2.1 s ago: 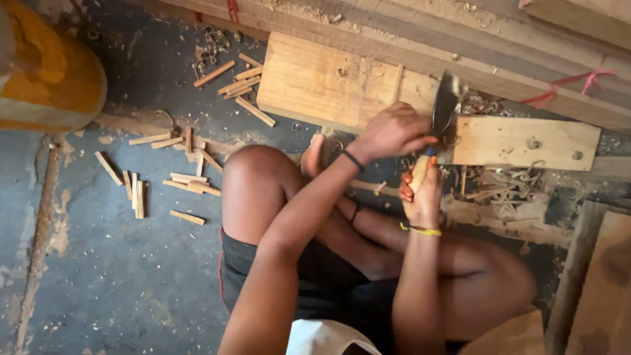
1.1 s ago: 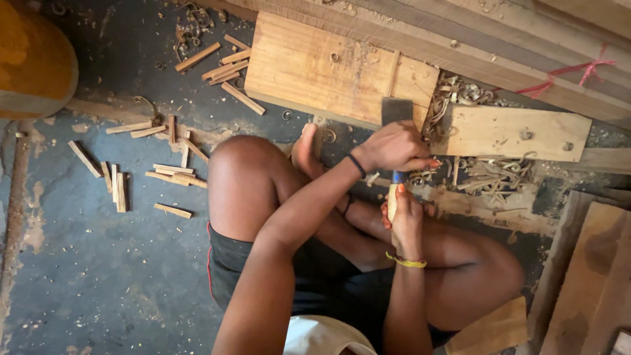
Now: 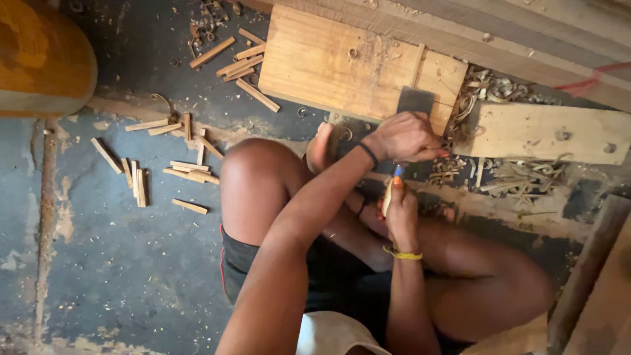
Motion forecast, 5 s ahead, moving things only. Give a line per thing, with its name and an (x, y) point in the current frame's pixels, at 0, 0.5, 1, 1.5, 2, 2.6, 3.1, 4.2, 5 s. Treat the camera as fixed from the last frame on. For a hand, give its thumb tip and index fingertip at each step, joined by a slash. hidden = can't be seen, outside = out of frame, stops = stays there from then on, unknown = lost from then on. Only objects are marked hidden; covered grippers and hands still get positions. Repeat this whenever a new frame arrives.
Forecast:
metal scraper with wooden handle: (402, 158) (410, 137) (413, 116) (424, 146) (400, 156) (416, 155) (405, 166) (396, 164) (399, 164)
small wooden stick: (418, 65) (418, 65) (418, 65) (418, 65) (393, 80) (403, 66) (411, 71) stops
left hand: (440, 156)/(428, 151) (450, 132)/(452, 132) (459, 109)/(439, 108) (387, 106)/(380, 72) (384, 108)/(383, 86) (402, 103)/(396, 62) (445, 166)/(427, 159) (435, 158)/(417, 153) (437, 155)/(422, 154)
right hand: (400, 178)/(385, 191) (406, 159)/(392, 175) (411, 138)/(394, 156) (417, 171)/(405, 180) (398, 184)/(388, 189) (415, 183)/(401, 185) (410, 195)/(392, 199) (399, 187)/(381, 198) (401, 187)/(387, 198)

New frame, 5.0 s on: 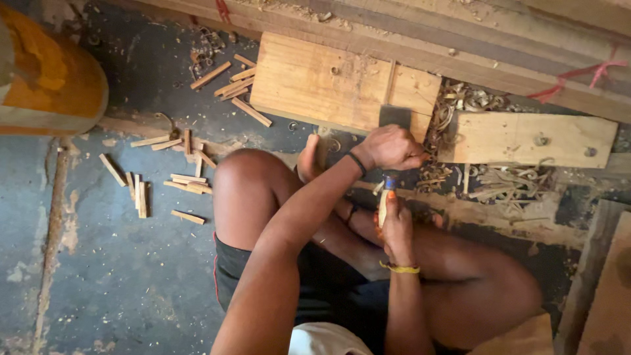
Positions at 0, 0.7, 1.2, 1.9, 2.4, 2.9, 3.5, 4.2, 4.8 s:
metal scraper with wooden handle: (389, 171) (395, 155) (406, 131) (413, 159) (401, 171) (397, 168) (390, 167) (398, 147) (400, 133)
left hand: (424, 160)/(410, 159) (426, 150)/(414, 147) (441, 118)/(425, 118) (455, 155)/(434, 149) (436, 172)/(421, 168) (432, 166)/(422, 163) (426, 160)/(412, 157) (428, 143)/(431, 141) (435, 124)/(421, 121)
right hand: (393, 193)/(381, 204) (394, 178)/(380, 195) (402, 154)/(385, 172) (417, 181)/(395, 189) (409, 194)/(394, 207) (407, 191)/(390, 205) (388, 187)/(376, 200) (393, 171)/(379, 189) (397, 153)/(385, 166)

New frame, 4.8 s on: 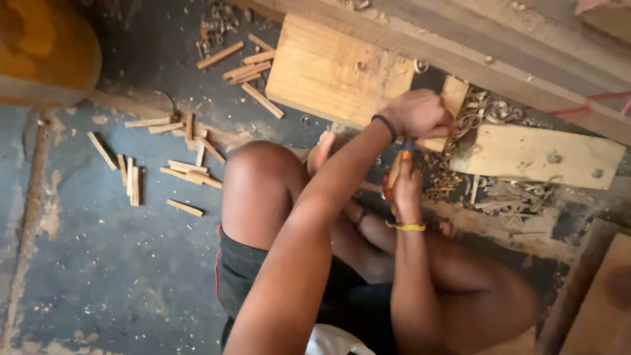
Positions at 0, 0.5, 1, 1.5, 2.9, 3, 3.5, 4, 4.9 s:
metal scraper with wooden handle: (413, 133) (449, 145) (421, 165) (422, 168) (399, 168) (400, 167) (409, 135) (415, 128) (409, 169)
small wooden stick: (413, 80) (413, 80) (407, 91) (402, 88) (410, 71) (410, 71) (410, 71) (403, 77) (395, 85)
left hand: (451, 128)/(436, 123) (404, 127)/(406, 104) (395, 116)/(400, 94) (392, 107)/(388, 89) (441, 166)/(423, 162) (439, 161)/(425, 157) (447, 131)/(451, 129) (457, 127)/(446, 121) (393, 120)/(391, 92)
right hand: (408, 153)/(394, 166) (445, 171)/(420, 177) (414, 188)/(401, 197) (413, 191)/(404, 196) (399, 191)/(387, 201) (399, 191)/(386, 202) (405, 159)/(390, 173) (414, 150)/(396, 165) (409, 195)/(394, 202)

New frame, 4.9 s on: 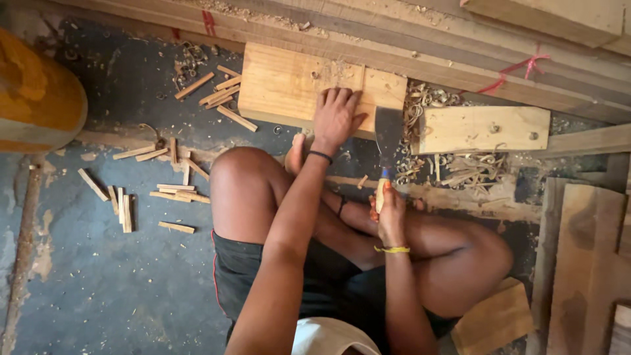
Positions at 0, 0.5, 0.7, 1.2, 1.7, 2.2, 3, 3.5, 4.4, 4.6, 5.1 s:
metal scraper with wooden handle: (386, 161) (389, 158) (387, 160) (380, 157) (379, 152) (377, 150) (383, 119) (381, 139) (388, 127) (378, 133) (374, 134)
small wooden stick: (361, 83) (362, 78) (370, 75) (370, 75) (370, 75) (370, 75) (370, 75) (370, 75) (465, 140) (534, 159) (358, 179)
left hand: (365, 116)/(359, 91) (366, 105)/(353, 79) (403, 130)/(400, 99) (414, 143)/(398, 140) (411, 134)/(400, 131) (407, 135)/(397, 130) (419, 103)/(408, 99) (372, 115)/(363, 84) (446, 145)/(448, 138) (520, 162)/(523, 153) (425, 184)/(420, 177)
right hand: (390, 184)/(377, 193) (394, 183)/(379, 191) (390, 183)/(376, 192) (389, 179)/(374, 190) (383, 174)/(372, 189) (377, 172)/(367, 186) (381, 139)/(368, 152) (379, 163)/(368, 175) (373, 158)/(364, 171) (371, 157)/(363, 170) (366, 159)/(358, 166)

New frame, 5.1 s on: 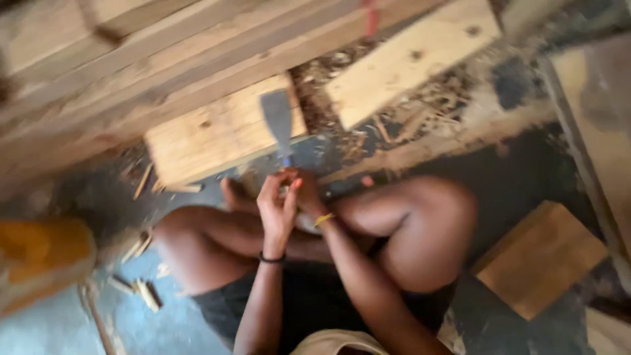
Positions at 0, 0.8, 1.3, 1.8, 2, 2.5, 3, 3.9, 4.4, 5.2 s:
metal scraper with wooden handle: (285, 147) (295, 134) (291, 129) (276, 154) (279, 147) (278, 152) (288, 152) (291, 158) (279, 150) (281, 149)
small wooden stick: (262, 198) (116, 290) (131, 294) stops
small wooden stick: (160, 231) (160, 231) (160, 231) (172, 236) (162, 231) (120, 250) (120, 242) (148, 228) (214, 155) (229, 150)
small wooden stick: (164, 229) (164, 229) (164, 229) (164, 229) (164, 229) (107, 253) (116, 257) hidden hidden hidden
left hand: (303, 179)/(298, 175) (117, 302)/(114, 304) (116, 239)/(98, 237) (172, 245)/(164, 242) (162, 238)/(156, 240) (119, 257)/(109, 253) (130, 257)/(108, 251) (139, 245)/(127, 238) (205, 169)/(200, 158) (222, 157)/(218, 147)
right hand: (285, 172)/(287, 179) (294, 157)/(301, 165) (291, 151)/(297, 159) (277, 175)/(290, 177) (284, 170)/(290, 178) (284, 172)/(290, 179) (293, 171)/(299, 180) (292, 170)/(295, 181) (281, 162)/(287, 177) (281, 162)/(284, 170)

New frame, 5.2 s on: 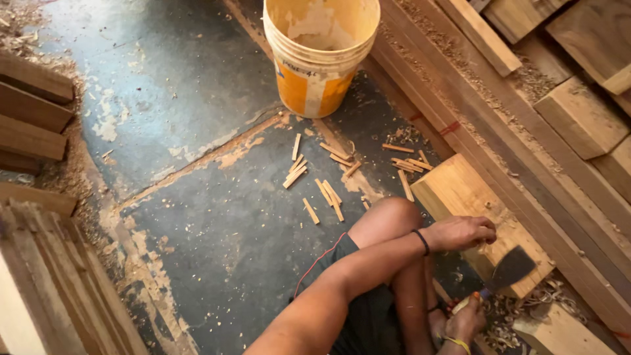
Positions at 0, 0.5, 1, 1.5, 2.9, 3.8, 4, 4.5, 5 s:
metal scraper with wooden handle: (493, 285) (490, 283) (493, 295) (497, 310) (516, 333) (496, 319) stops
small wooden stick: (483, 245) (475, 252) (488, 267) (526, 260) (536, 251) (512, 251) (513, 251) stops
small wooden stick: hidden hidden hidden hidden (519, 240) hidden hidden hidden (501, 227)
left hand: (482, 244)/(493, 240) (474, 250)/(484, 249) (481, 262)/(493, 263) (516, 254)/(524, 255) (514, 258)/(529, 242) (508, 250)/(510, 244) (510, 252)/(507, 244) (529, 247)/(514, 238) (500, 263)/(515, 247)
right hand: (480, 288)/(467, 290) (476, 286)/(466, 290) (477, 300)/(464, 306) (480, 323)/(470, 325) (490, 341)/(488, 348) (469, 326)/(466, 332) (469, 326)/(466, 332) (466, 319)/(463, 326) (476, 332)/(466, 335)

